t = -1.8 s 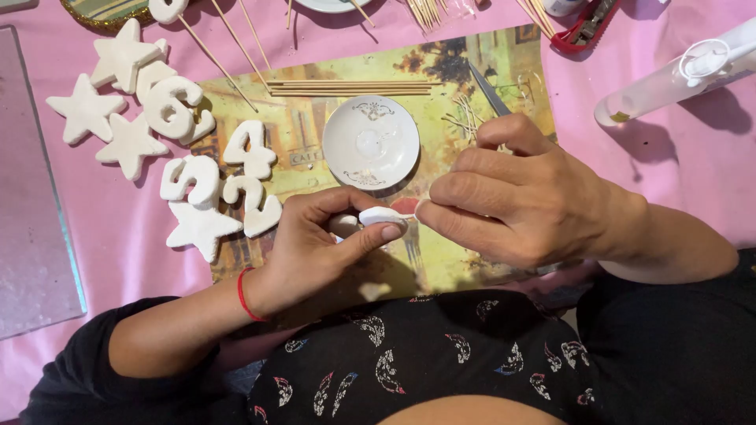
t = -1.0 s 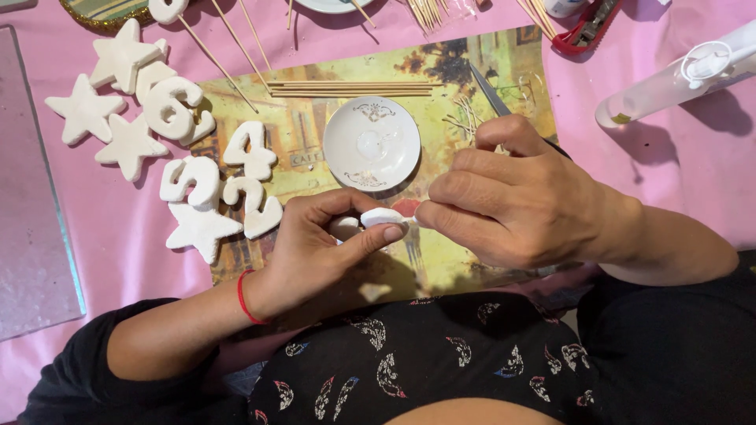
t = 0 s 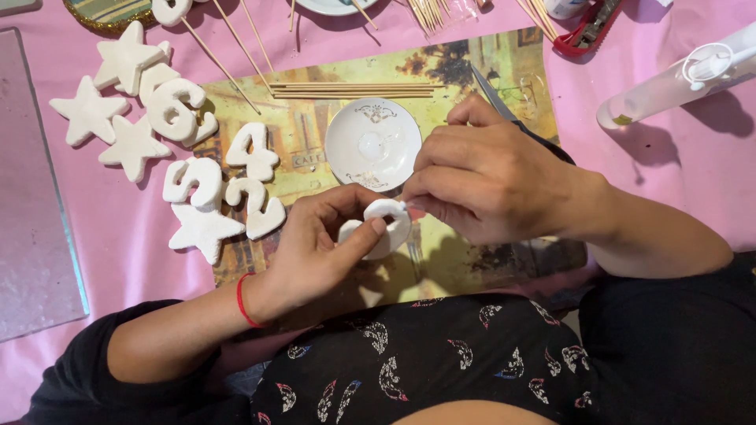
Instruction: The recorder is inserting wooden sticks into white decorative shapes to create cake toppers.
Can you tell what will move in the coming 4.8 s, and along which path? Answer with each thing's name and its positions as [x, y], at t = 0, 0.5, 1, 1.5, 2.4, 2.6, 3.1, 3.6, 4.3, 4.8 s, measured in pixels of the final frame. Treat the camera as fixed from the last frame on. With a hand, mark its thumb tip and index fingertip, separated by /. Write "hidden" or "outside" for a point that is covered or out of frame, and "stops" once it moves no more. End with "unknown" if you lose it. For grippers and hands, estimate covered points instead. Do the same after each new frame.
white number 9 shape: [385, 227] [386, 223] [381, 226] [379, 226] [369, 214] [371, 214] [370, 214] [373, 217] [372, 216] [363, 209]
short white wick string: [404, 205] [402, 196] hidden hidden [419, 183] [421, 177] [416, 180] [413, 174] [412, 176] [394, 172]
left hand: [377, 228]/[391, 221] [381, 223]/[388, 217] [381, 228]/[382, 225] [380, 226]/[385, 220] [375, 224]/[372, 213] [376, 222]/[372, 214] [373, 221]/[371, 214] [376, 224]/[377, 217] [373, 222]/[374, 215] [368, 212]/[367, 207]
right hand: [406, 194]/[412, 196] [406, 187]/[411, 187] [400, 205]/[406, 200] [401, 204]/[406, 208] [390, 206]/[387, 202] [397, 205]/[385, 192] [391, 207]/[384, 201] [404, 207]/[391, 193] [412, 194]/[402, 185] [385, 208]/[382, 183]

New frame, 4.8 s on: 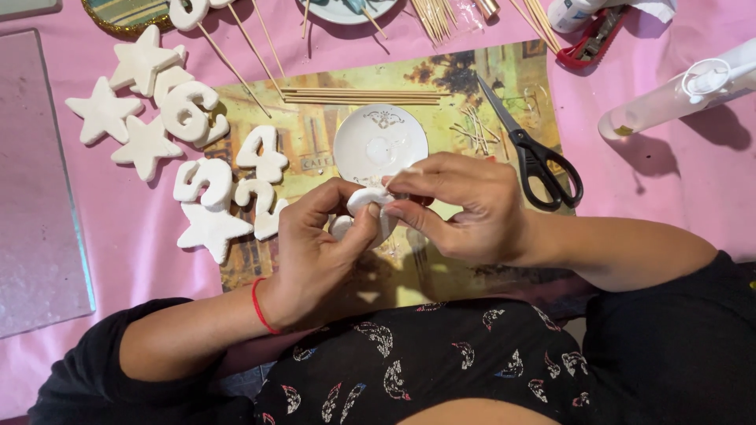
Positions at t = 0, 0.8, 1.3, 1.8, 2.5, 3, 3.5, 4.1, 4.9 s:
white number 9 shape: [370, 210] [370, 209] [372, 208] [372, 209] [372, 209] [377, 215] [372, 207] [385, 206] [382, 203]
short white wick string: [402, 175] [398, 170] [382, 167] [383, 163] [413, 194] [409, 186] [397, 157] [376, 147] [355, 149]
left hand: [374, 213]/[373, 209] [378, 215]/[377, 208] [376, 209]/[379, 211] [374, 208]/[375, 211] [378, 216]/[374, 207] [382, 219]/[383, 212] [371, 207]/[372, 201] [368, 196]/[364, 179] [361, 193]/[330, 165]
right hand: [392, 210]/[389, 185] [391, 210]/[385, 204] [386, 203]/[391, 199] [401, 208]/[408, 207] [402, 206]/[402, 145] [400, 213]/[403, 139] [396, 214]/[381, 152] [399, 203]/[398, 168] [397, 191]/[393, 161]

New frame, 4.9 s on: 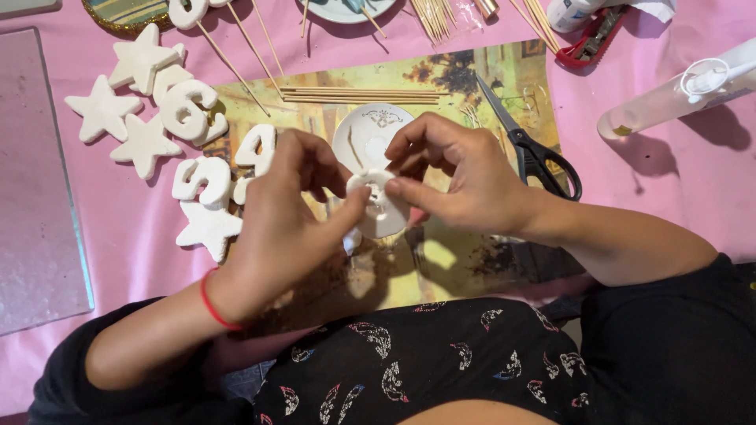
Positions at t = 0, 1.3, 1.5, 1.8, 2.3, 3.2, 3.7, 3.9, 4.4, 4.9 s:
white number 9 shape: [380, 202] [390, 206] [389, 204] [388, 199] [387, 200] [384, 199] [391, 182] [389, 170] [381, 183] [266, 117]
short white wick string: [353, 148] [350, 160] [353, 159] [352, 156] [349, 160] [353, 154] [362, 122] [366, 112] [271, 104] [148, 94]
left hand: [359, 192]/[328, 164] [360, 196]/[366, 181] [361, 194]/[369, 176] [367, 197]/[367, 175] [366, 189]/[362, 181] [364, 187]/[361, 146] [248, 124]/[294, 183] [323, 171]/[343, 136] [394, 216]/[398, 189] [300, 150]/[282, 112]
right hand: [395, 190]/[391, 159] [407, 195]/[401, 156] [409, 190]/[404, 153] [407, 188]/[405, 153] [403, 194]/[403, 157] [401, 192]/[406, 159] [408, 170]/[416, 133] [410, 160]/[423, 127] [412, 174]/[398, 159] [451, 101]/[441, 106]

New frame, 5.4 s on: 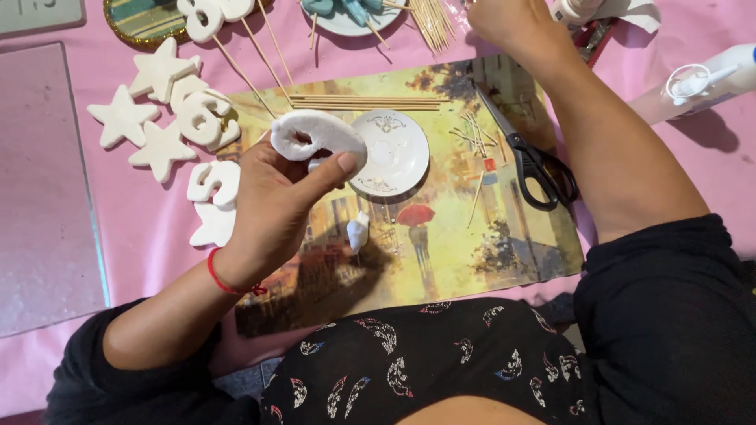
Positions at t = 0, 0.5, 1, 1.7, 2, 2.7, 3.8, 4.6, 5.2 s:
white number 9 shape: [319, 138] [326, 136] [327, 137] [328, 136] [325, 136] [326, 140] [345, 149] stops
short white wick string: [250, 112] [257, 103] [259, 105] [260, 104] [255, 104] [259, 109] [284, 114] stops
thin wooden stick: hidden hidden hidden hidden [506, 7] [471, 120] [444, 130] [417, 138] [428, 143]
left hand: [345, 167]/[338, 143] [352, 165]/[344, 145] [351, 167]/[346, 148] [352, 165]/[347, 148] [347, 165]/[342, 146] [349, 168]/[343, 147] [366, 178]/[363, 152] stops
right hand: [480, 24]/[476, 26] [486, 44]/[470, 40] [457, 24]/[451, 29] [484, 31]/[473, 15] [542, 17]/[505, 32] [479, 80]/[479, 95] [472, 125]/[452, 122] [439, 125]/[424, 133] [454, 141]/[447, 136]

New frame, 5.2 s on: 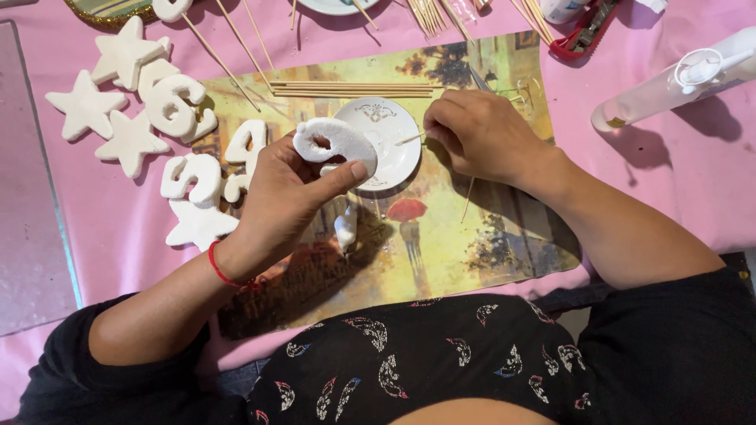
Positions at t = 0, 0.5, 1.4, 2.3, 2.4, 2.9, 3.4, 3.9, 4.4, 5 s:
white number 9 shape: [335, 144] [333, 144] [333, 144] [334, 145] [334, 145] [333, 145] [333, 145] [341, 161] [330, 150] [323, 144]
short white wick string: [273, 109] [272, 108] [272, 108] [274, 110] [273, 110] [273, 110] [273, 112] [268, 124] [263, 137] [254, 135]
thin wooden stick: [418, 136] [420, 125] [418, 126] [429, 118] [429, 116] [430, 114] [460, 118] [425, 172] [412, 160] [395, 173]
left hand: [357, 175]/[354, 147] [355, 173]/[351, 147] [356, 173]/[353, 148] [357, 174]/[352, 150] [357, 174]/[354, 149] [355, 174]/[352, 149] [354, 174]/[349, 150] [351, 178]/[359, 149] [355, 177]/[343, 150] [347, 170]/[337, 145]
right hand: [445, 133]/[437, 129] [437, 129]/[437, 125] [450, 117]/[435, 121] [465, 118]/[456, 114] [456, 116]/[455, 120] [447, 122]/[435, 118] [446, 125]/[443, 120] [463, 157]/[457, 155] [442, 161]/[429, 152] [425, 183]/[416, 176]

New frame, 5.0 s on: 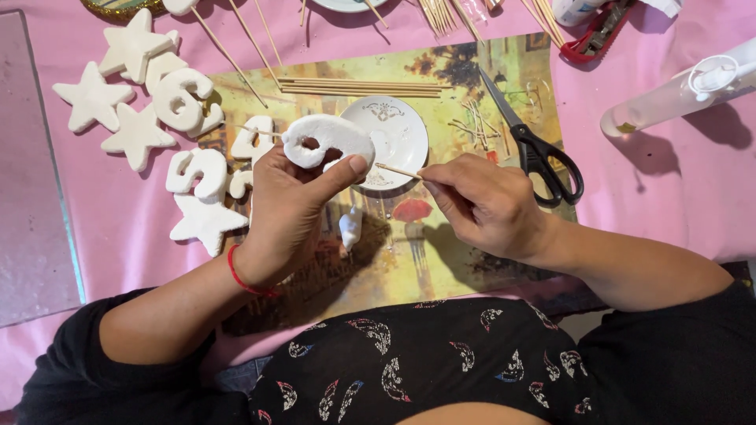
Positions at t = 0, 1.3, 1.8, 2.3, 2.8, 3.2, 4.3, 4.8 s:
white number 9 shape: [330, 142] [334, 147] [342, 154] [334, 146] [356, 159] [362, 164] [357, 162] [355, 160]
short white wick string: [260, 131] [262, 140] [269, 145] [263, 139] hidden hidden hidden hidden
thin wooden stick: [403, 172] [403, 172] [405, 178] [401, 172] [413, 183] [413, 181] [415, 183] [419, 178]
left hand: [354, 168]/[344, 142] [360, 172]/[346, 145] [368, 178]/[362, 161] [362, 168]/[353, 149] [378, 172]/[372, 158] [378, 177]/[378, 166] [378, 175]/[372, 159] [375, 173]/[367, 158]
right hand: [433, 182]/[424, 175] [431, 181]/[421, 169] [432, 190]/[416, 177] [427, 184]/[416, 172] [431, 175]/[426, 178] [426, 173]/[425, 175] [434, 175]/[431, 180] [450, 173]/[446, 175]

